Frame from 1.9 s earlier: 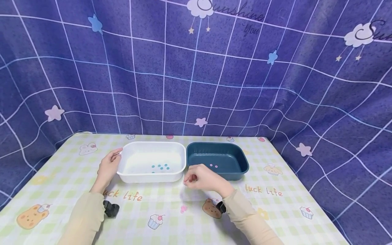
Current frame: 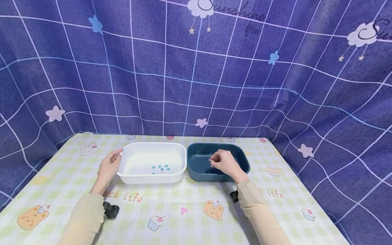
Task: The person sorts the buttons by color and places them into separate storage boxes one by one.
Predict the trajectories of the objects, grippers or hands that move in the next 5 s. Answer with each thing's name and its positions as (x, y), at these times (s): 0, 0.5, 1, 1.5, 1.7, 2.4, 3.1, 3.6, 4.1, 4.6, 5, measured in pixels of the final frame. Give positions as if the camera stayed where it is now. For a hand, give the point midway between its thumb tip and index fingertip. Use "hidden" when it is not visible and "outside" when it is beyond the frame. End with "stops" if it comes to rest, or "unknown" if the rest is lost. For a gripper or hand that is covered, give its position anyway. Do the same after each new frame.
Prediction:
small pink button: (209, 160) (213, 160) (217, 160) (216, 161) (213, 169) stops
right hand: (206, 162) (209, 162) (213, 161) (212, 162) (212, 163) (210, 162) (200, 163) (191, 167) (185, 173) (182, 179) (180, 186)

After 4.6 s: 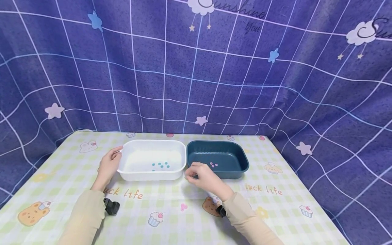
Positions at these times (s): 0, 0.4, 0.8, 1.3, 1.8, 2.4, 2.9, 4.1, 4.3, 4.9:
small pink button: (186, 207) (186, 207) (186, 207) (186, 207) (186, 207) (186, 207) (186, 206) (186, 190) (188, 184) (194, 169)
right hand: (182, 177) (180, 183) (179, 188) (180, 193) (182, 200) (183, 206) (181, 207) (182, 190) (184, 184) (190, 170)

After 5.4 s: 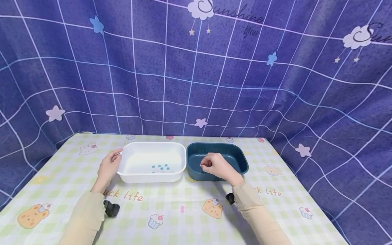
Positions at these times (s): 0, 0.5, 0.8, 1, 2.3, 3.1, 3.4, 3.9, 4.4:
right hand: (197, 166) (201, 164) (203, 164) (203, 163) (206, 163) (206, 162) (201, 163) (196, 166) (191, 169)

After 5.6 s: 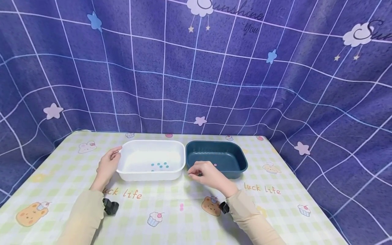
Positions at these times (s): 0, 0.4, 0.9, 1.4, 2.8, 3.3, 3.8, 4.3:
right hand: (184, 175) (181, 180) (179, 186) (176, 190) (178, 199) stops

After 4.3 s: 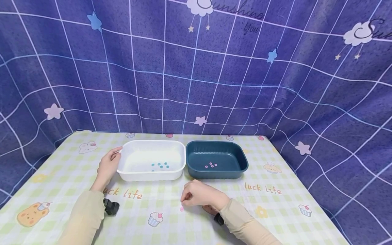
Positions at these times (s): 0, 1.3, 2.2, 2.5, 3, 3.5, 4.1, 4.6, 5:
small pink button: (182, 205) (184, 185) (193, 168) (197, 165) (202, 161) (207, 159) (213, 160) (217, 162) (217, 162)
right hand: (178, 203) (180, 185) (188, 169) (192, 166) (198, 162) (203, 161) (209, 161) (213, 162) (214, 162)

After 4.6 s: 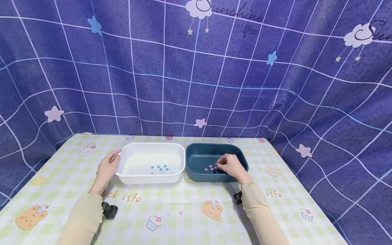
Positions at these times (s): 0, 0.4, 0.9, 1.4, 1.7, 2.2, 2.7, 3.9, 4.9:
right hand: (213, 165) (213, 165) (215, 164) (212, 164) (208, 164) (199, 166) (193, 169) (181, 188) (177, 203)

